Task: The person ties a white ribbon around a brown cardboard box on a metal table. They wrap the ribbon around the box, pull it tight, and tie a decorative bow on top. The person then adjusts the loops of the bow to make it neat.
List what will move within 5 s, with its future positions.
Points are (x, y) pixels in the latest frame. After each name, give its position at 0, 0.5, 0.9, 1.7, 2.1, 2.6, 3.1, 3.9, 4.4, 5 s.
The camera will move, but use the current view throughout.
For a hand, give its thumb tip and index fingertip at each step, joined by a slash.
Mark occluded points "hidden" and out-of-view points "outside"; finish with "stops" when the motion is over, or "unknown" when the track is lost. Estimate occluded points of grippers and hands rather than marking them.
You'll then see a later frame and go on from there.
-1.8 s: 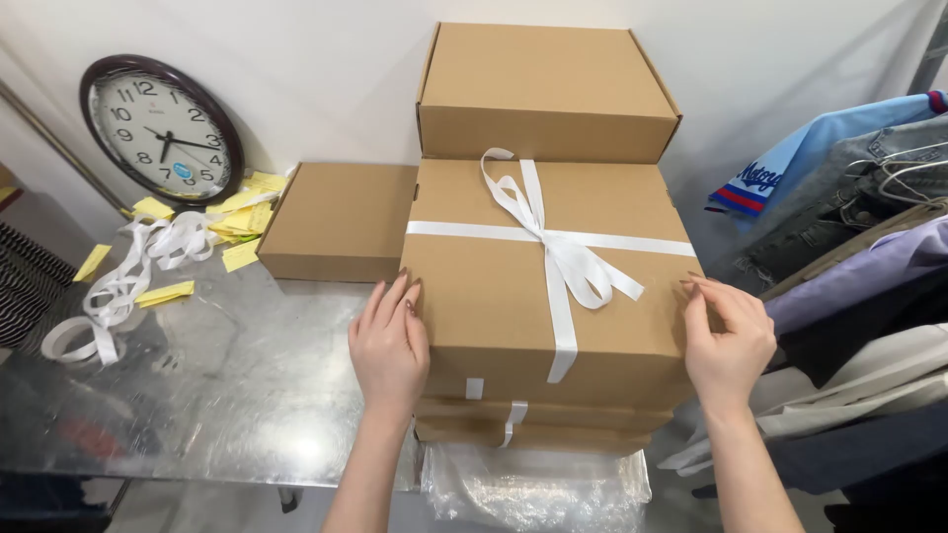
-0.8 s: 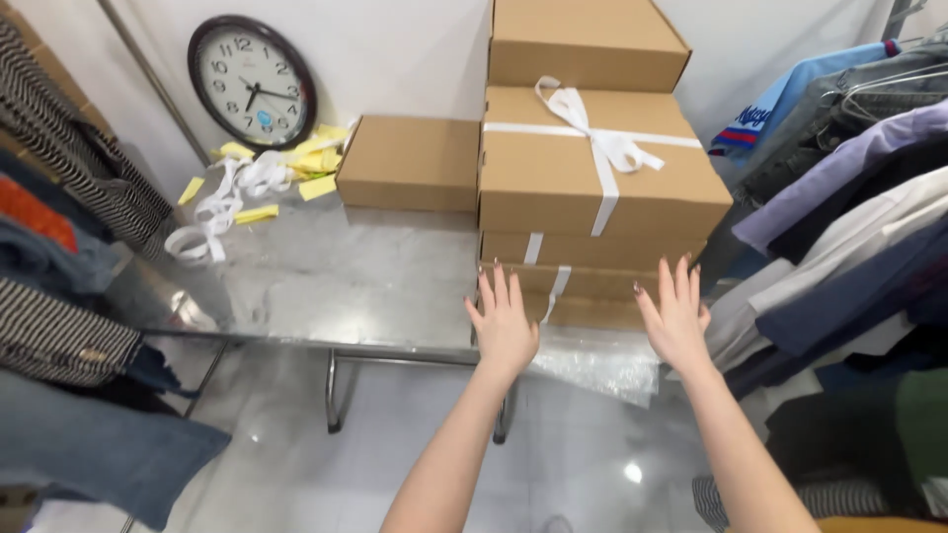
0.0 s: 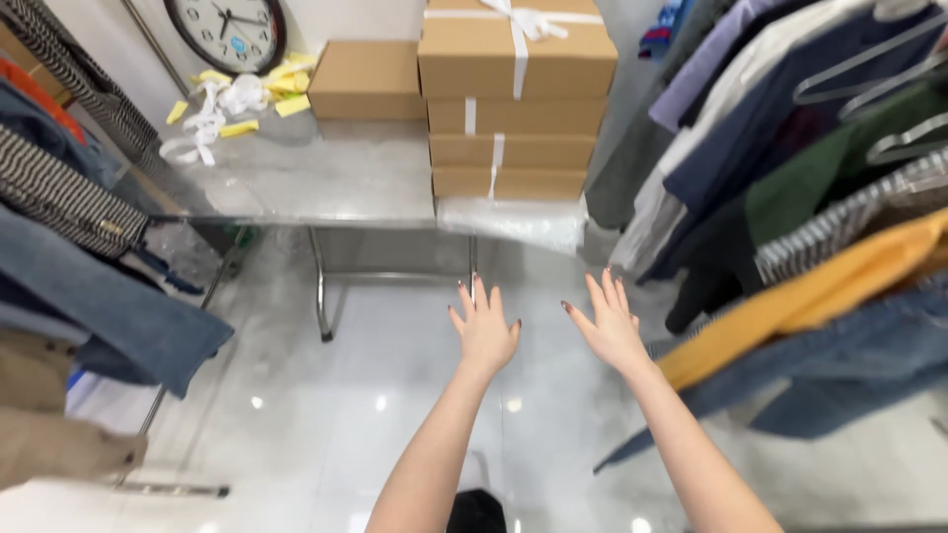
left hand: (516, 325)/(494, 291) (509, 418)/(484, 374) (474, 496)/(450, 443) outside/(464, 530) outside/(397, 515) (253, 485)/(240, 435) (224, 405)/(214, 366) (245, 215)/(239, 196) (283, 134)/(275, 124) (248, 100)/(237, 92)
right hand: (566, 304)/(586, 279) (557, 416)/(580, 374) (506, 509)/(538, 458) outside outside (244, 498)/(302, 447) (218, 398)/(270, 364) (269, 193)/(299, 183) (318, 116)/(334, 108) (307, 91)/(309, 96)

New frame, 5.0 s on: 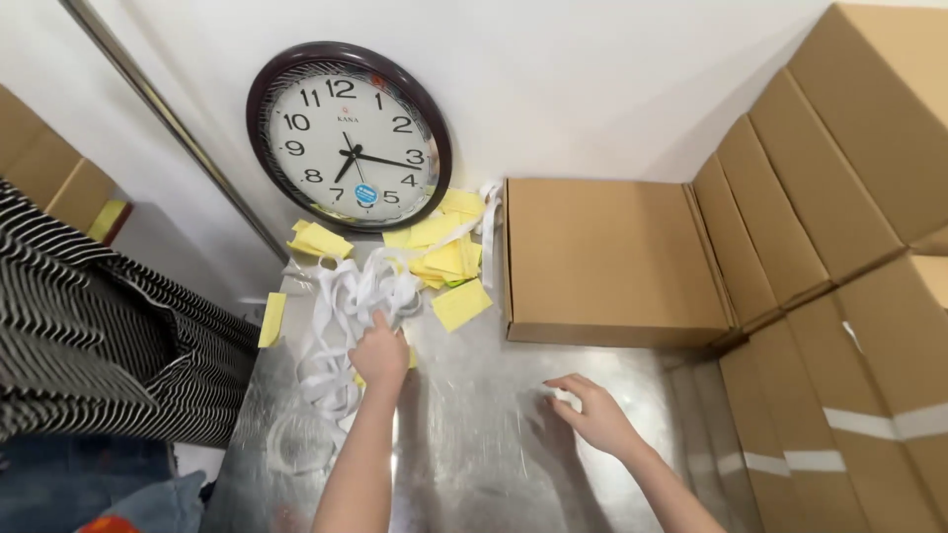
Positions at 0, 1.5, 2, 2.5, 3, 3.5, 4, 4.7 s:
long white ribbon: (385, 289) (510, 346) (544, 423) (564, 398) (508, 391) (494, 398) (467, 415) (542, 420)
left hand: (398, 334)/(378, 318) (484, 480)/(480, 501) (489, 419)/(492, 361) (438, 400)/(457, 396) (278, 441)/(298, 438) (372, 450)/(332, 400) (594, 435)/(589, 456) (435, 423)/(430, 440)
right hand: (555, 399)/(546, 389) (676, 359)/(687, 377) (679, 445)/(674, 460) (732, 410)/(735, 428) (777, 353)/(777, 368) (719, 363)/(711, 370) (612, 436)/(613, 448) (697, 423)/(692, 431)

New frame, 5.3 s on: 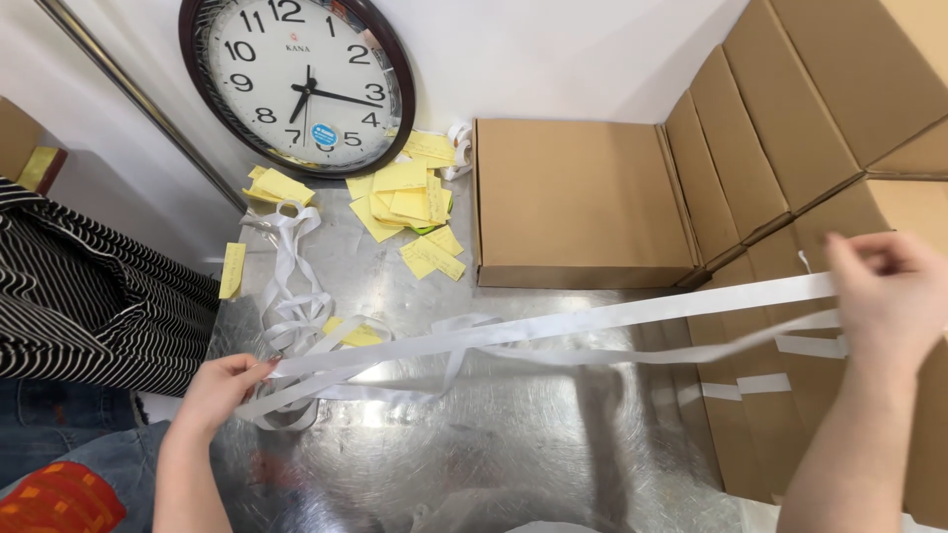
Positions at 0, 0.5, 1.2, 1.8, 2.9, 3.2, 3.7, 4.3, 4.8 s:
long white ribbon: (518, 329) (498, 349) (488, 355) (494, 356) (510, 361) (509, 360) (482, 365) (518, 357) (518, 357)
left hand: (274, 364)/(261, 390) (281, 368)/(269, 393) (296, 347)/(261, 349) (479, 378)/(474, 344) (469, 387)/(469, 350) (453, 390)/(461, 365) (280, 387)/(213, 395) (488, 316)/(467, 295) (487, 240)/(478, 255)
right hand: (832, 239)/(841, 255) (704, 276)/(706, 283) (657, 331)/(663, 330) (520, 337)/(538, 321) (558, 377)/(569, 333) (557, 377)/(569, 335) (556, 381)/(569, 337) (595, 331)/(612, 297) (615, 299)/(638, 274)

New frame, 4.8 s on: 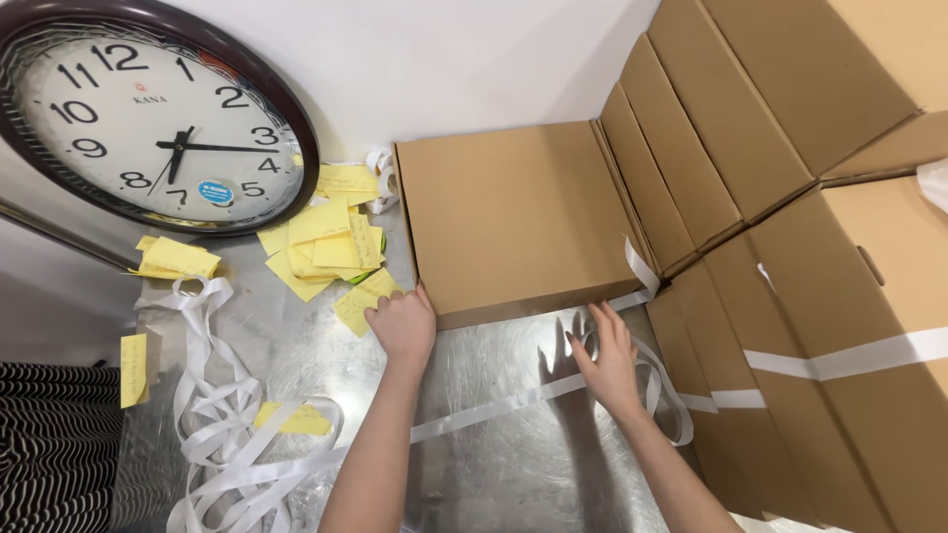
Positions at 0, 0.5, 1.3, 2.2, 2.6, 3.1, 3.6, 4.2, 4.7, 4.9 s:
plain brown cardboard box: (515, 219) (515, 219) (515, 219) (488, 243) (501, 247) (525, 349) (491, 500) (489, 481) stops
long white ribbon: (481, 412) (481, 412) (475, 412) (469, 417) (469, 417) (469, 417) (469, 417) (234, 496) (271, 473) (270, 472)
left hand: (422, 287)/(415, 304) (384, 306)/(382, 326) (375, 320)/(373, 342) (399, 305)/(383, 317) (404, 293)/(386, 308) (374, 472)/(372, 423) outside (288, 476)/(283, 505) (262, 466)/(256, 486) (240, 473)/(246, 492)
right hand: (570, 339)/(590, 305) (587, 344)/(607, 314) (635, 295)/(646, 292) (595, 276)/(610, 279) (618, 262)/(624, 261) (708, 381)/(696, 354) (642, 528)/(630, 486) (648, 453)/(641, 429) (657, 428)/(645, 417) (654, 410)/(644, 401)

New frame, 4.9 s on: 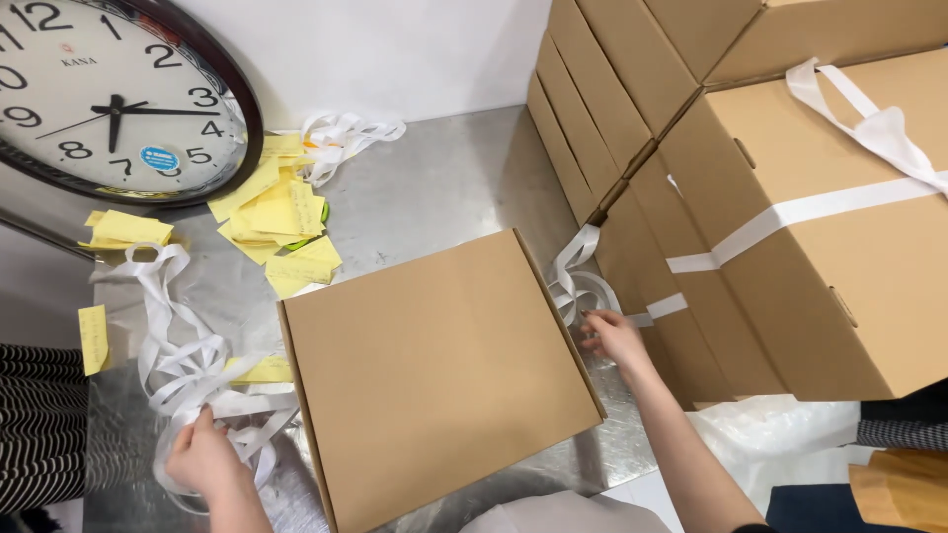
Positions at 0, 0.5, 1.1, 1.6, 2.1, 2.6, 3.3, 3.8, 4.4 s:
long white ribbon: (237, 403) (240, 405) (585, 231) (346, 299) (323, 352) (426, 348) (450, 331) (443, 340) (432, 358)
left hand: (209, 409)/(216, 424) (185, 413)/(183, 399) (213, 335)/(229, 334) (280, 367)/(305, 360) (429, 347)/(444, 339) (226, 270)/(261, 262) (321, 348)/(313, 346) (242, 365)/(242, 380) (164, 456)/(158, 491)
right hand: (590, 318)/(583, 314) (583, 288)/(578, 292) (627, 129)/(608, 157) (206, 282)/(218, 284) (403, 403)/(379, 374) (580, 271)/(606, 319) (670, 195)/(675, 234) (670, 183)/(681, 214) (596, 247)/(621, 215)

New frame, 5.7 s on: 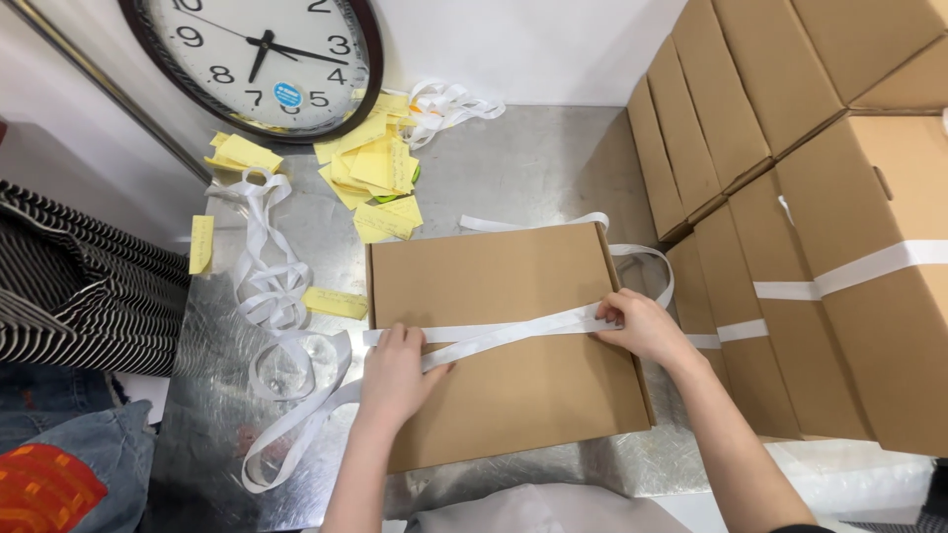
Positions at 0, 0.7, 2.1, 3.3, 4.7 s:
left hand: (441, 371)/(421, 351) (438, 369)/(428, 366) (433, 388)/(431, 399) (443, 385)/(436, 402) (488, 357)/(483, 363)
right hand: (601, 339)/(602, 320) (605, 336)/(607, 315) (589, 220)/(599, 236) (524, 258)/(535, 267) (517, 309)/(516, 308)

